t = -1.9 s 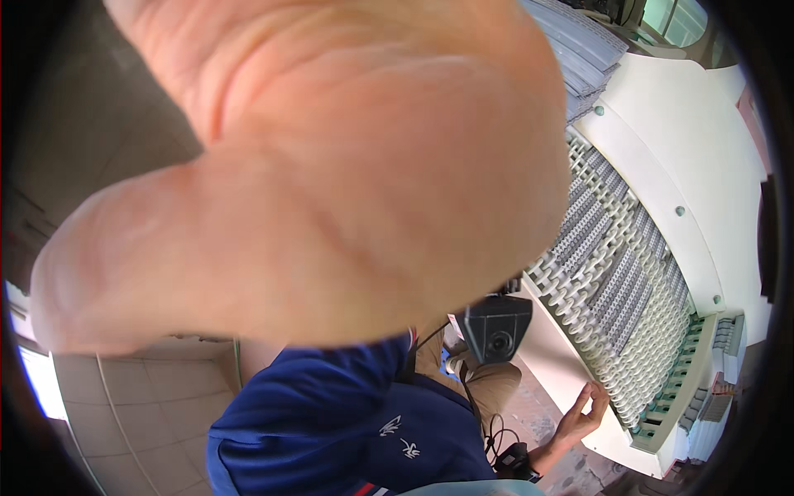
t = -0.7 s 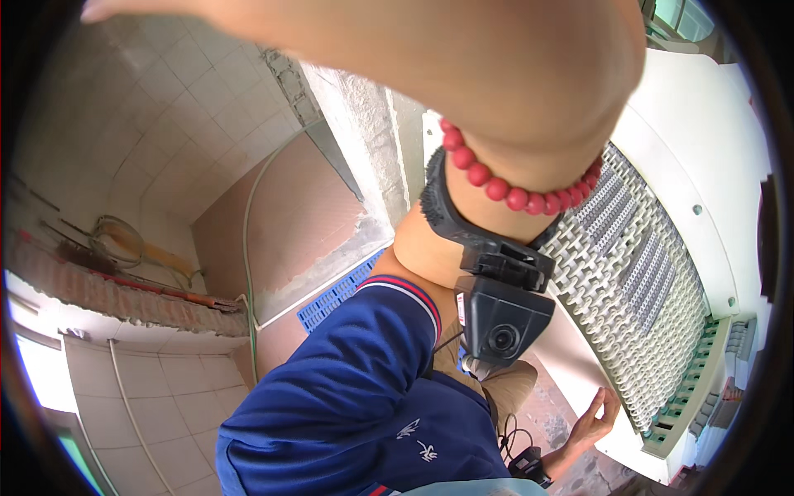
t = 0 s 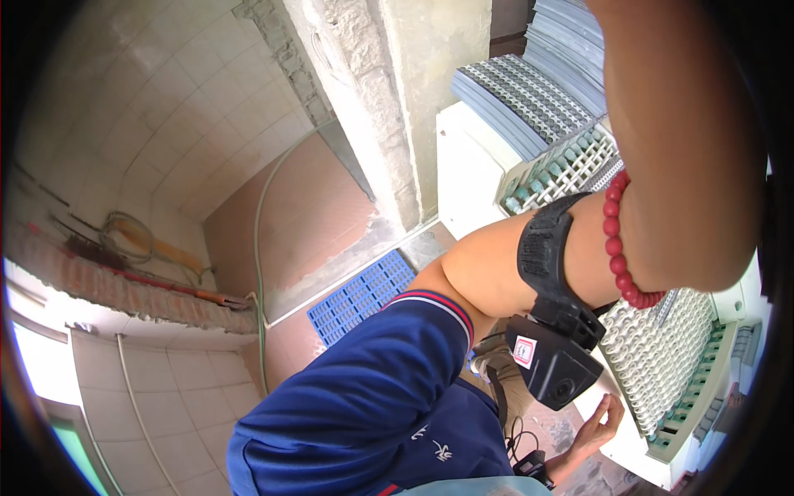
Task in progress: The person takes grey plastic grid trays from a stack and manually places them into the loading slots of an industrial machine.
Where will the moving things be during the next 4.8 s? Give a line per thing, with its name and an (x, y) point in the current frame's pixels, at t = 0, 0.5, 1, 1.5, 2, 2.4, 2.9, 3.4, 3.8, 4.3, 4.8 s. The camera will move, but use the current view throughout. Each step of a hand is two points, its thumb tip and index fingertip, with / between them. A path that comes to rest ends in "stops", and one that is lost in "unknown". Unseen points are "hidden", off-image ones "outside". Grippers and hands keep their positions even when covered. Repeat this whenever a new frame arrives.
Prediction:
grey grid tray: (524, 94) (550, 91) (561, 148) (627, 315) (699, 319) (709, 301) (709, 301) hidden hidden hidden hidden
left hand: (738, 272)/(741, 178) (577, 156)/(563, 112) (529, 198)/(545, 194) (536, 343)/(552, 350) (563, 286)/(571, 265) (561, 288)/(569, 265) (567, 291)/(575, 266) (552, 243)/(559, 219) (498, 145)/(487, 121) (518, 150)/(505, 123) (523, 153)/(508, 125)
right hand: (609, 397)/(606, 400) (603, 402)/(604, 404) (600, 377)/(603, 377) (599, 367)/(592, 359) (693, 356)/(689, 356) (666, 340)/(677, 330) (661, 276)/(671, 266) (577, 126)/(595, 114) (566, 151)/(587, 145) (577, 141)/(585, 152) (585, 136)/(592, 145)

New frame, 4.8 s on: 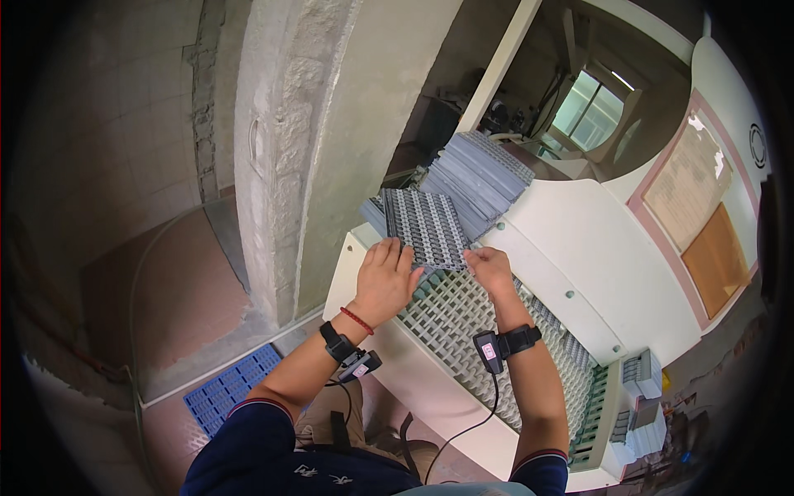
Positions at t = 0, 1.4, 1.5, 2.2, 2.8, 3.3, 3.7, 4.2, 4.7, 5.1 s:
grey grid tray: (426, 228) (492, 360) (498, 361) (552, 391) (583, 355) stops
grey grid tray: hidden hidden hidden (521, 366) (550, 361) (564, 335) stops
grey grid tray: hidden hidden hidden (502, 330) (503, 319) (523, 299) stops
left hand: (418, 270)/(409, 248) (446, 365)/(458, 374) (449, 367)/(457, 374) (449, 360)/(458, 336) (464, 349)/(467, 325) (460, 331)/(458, 309) (378, 240)/(391, 250) (393, 248)/(395, 252) (408, 256)/(418, 270) (388, 250)/(405, 269)
right hand: (465, 253)/(470, 259) (495, 404)/(495, 401) (495, 407)/(495, 403) (559, 424)/(556, 425) (501, 395)/(515, 385) (508, 391)/(520, 384) (499, 394)/(508, 388) (496, 399)/(505, 393) stops

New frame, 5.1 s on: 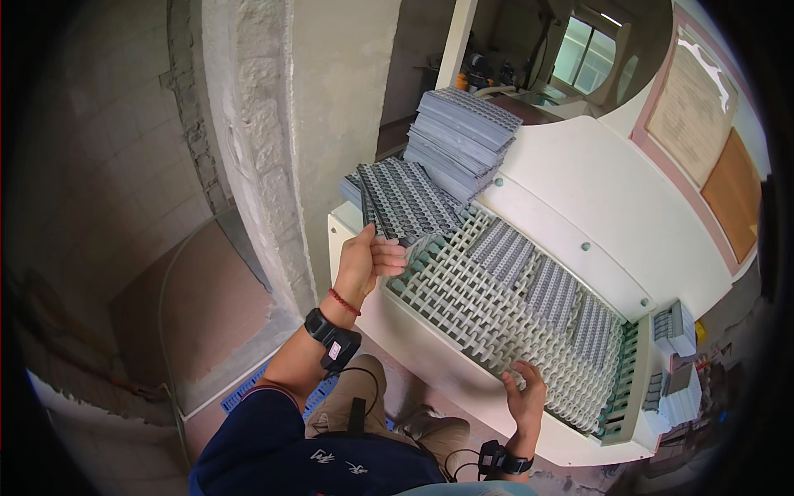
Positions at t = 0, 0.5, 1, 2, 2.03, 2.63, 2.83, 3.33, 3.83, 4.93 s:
grey grid tray: (408, 201) (410, 209) (461, 300) (583, 373) (582, 372) (587, 360) (595, 358) (618, 300) stops
grey grid tray: hidden hidden hidden (543, 338) (543, 338) (558, 321) (576, 273) stops
grey grid tray: hidden hidden hidden (478, 292) (478, 290) (482, 278) (487, 277) (508, 258) stops
grey grid tray: hidden hidden (407, 202) (407, 202) (407, 202) (407, 202) (407, 202) (407, 202) (400, 201) (528, 366)
left hand: (371, 225)/(394, 243) (378, 244)/(390, 253) (397, 331)/(412, 337) (443, 314)/(434, 293) (449, 320)/(442, 294) (462, 324)/(465, 292) (468, 321)/(470, 290) (454, 326)/(454, 294) (367, 220)/(385, 230) (420, 344)/(420, 351)
right hand: (506, 376)/(517, 367) (502, 377)/(512, 368) (518, 371)/(511, 367) (596, 403)/(596, 405) (598, 405)/(600, 405) (523, 372)/(541, 363) (544, 380)/(562, 373) (556, 375)/(569, 376) (539, 399)/(550, 393) (522, 411)/(514, 418)

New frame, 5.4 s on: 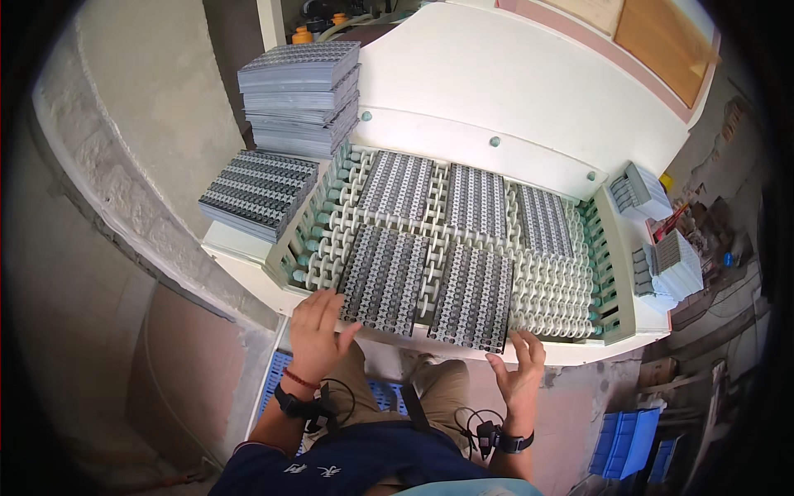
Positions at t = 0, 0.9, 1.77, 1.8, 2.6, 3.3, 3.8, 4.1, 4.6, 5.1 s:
grey grid tray: (473, 298) (475, 227) (475, 227) (475, 227) (475, 227) (475, 227) (475, 227) (475, 227) hidden hidden
grey grid tray: (383, 279) (379, 217) (379, 217) (379, 217) (379, 217) (379, 217) (379, 217) (379, 217) hidden hidden
grey grid tray: (259, 186) (254, 185) (301, 293) (307, 294) (430, 298) (558, 249) (527, 228) stops
grey grid tray: hidden hidden hidden hidden hidden (386, 304) (378, 306) (377, 294) (375, 279) (369, 275)
left hand: (358, 323)/(344, 297) (281, 233)/(278, 213) (296, 371)/(307, 368) (299, 375)/(309, 371) (382, 341)/(397, 332) (344, 337)/(355, 333) (340, 331)/(350, 328) (338, 312)/(350, 311) (313, 321)/(320, 316) (362, 320)/(357, 298)
right hand: (493, 353)/(515, 334) (495, 341)/(501, 336) (382, 307)/(369, 306) (383, 312)/(371, 310) (464, 344)/(480, 327) (583, 278)/(587, 275) (509, 323)/(511, 314) (439, 313)/(441, 298) (318, 187)/(337, 167) (307, 202)/(337, 170)

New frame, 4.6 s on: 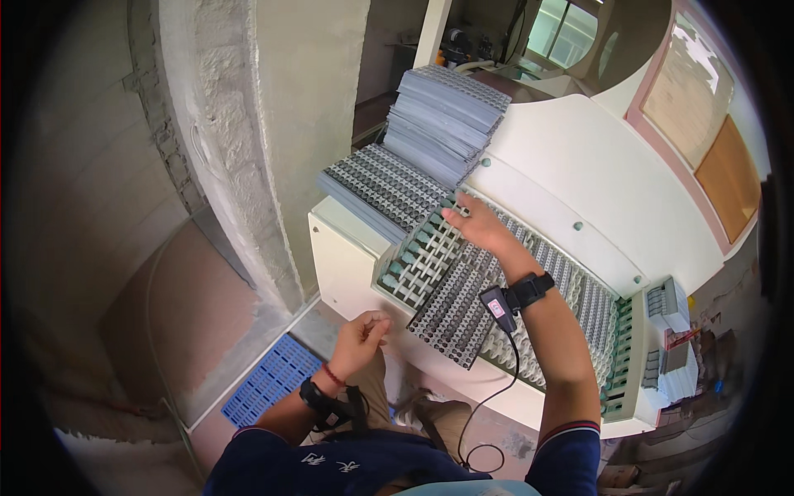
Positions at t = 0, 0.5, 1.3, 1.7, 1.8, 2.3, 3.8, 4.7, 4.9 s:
grey grid tray: (457, 308) (459, 303) (466, 317) (512, 233) stops
grey grid tray: (386, 185) (391, 192) (438, 242) (492, 325) (492, 326) (499, 336) (562, 278) stops
grey grid tray: hidden hidden hidden hidden hidden (474, 309) (512, 332) (599, 317) (601, 310)
left hand: (386, 325)/(390, 322) (434, 339)/(438, 318) (445, 337)/(447, 306) (439, 327)/(460, 325) (445, 332)/(461, 330) (431, 329)/(440, 322) (448, 348)/(452, 341) (422, 322)/(425, 316) (418, 313)/(415, 301)
right hand: (444, 210)/(457, 199) (431, 219)/(458, 202) (491, 272)/(486, 270) (509, 369)/(504, 365) (505, 371)/(500, 365) (511, 377)/(513, 367) (511, 383)/(506, 383) (593, 356)/(601, 347) (585, 343)/(596, 333)

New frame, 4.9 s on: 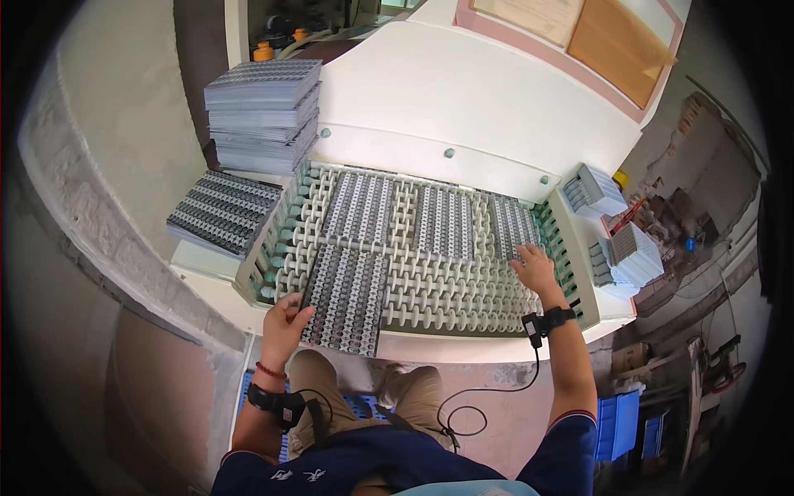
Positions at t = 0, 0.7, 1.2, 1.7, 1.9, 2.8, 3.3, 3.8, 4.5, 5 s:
grey grid tray: (515, 228) (493, 222) (493, 222) (493, 222) (493, 222) (493, 222) (493, 222) (493, 222) (493, 222) hidden
grey grid tray: (346, 299) (349, 285) (353, 219) stops
grey grid tray: (226, 211) (226, 211) (226, 211) (229, 216) (232, 216) (384, 281) (446, 254) (436, 238) stops
grey grid tray: hidden hidden hidden hidden hidden (323, 299) (336, 311) (404, 286) (518, 250) (494, 250)
left hand: (311, 312)/(306, 300) (362, 344)/(349, 308) (300, 326)/(278, 299) (287, 335)/(275, 319) (289, 332)/(283, 317) (320, 326)/(327, 318) (313, 340)/(319, 333) (313, 332)/(323, 331) (307, 323)/(321, 330) (307, 323)/(320, 324)
right hand: (515, 266)/(524, 251) (459, 273)/(460, 253) (295, 204)/(305, 186) (274, 223)/(293, 201) (277, 220)/(291, 218) (438, 306)/(433, 313) (471, 289)/(483, 283) (459, 313)/(455, 317) (522, 288)/(524, 287) (363, 282)/(366, 267)

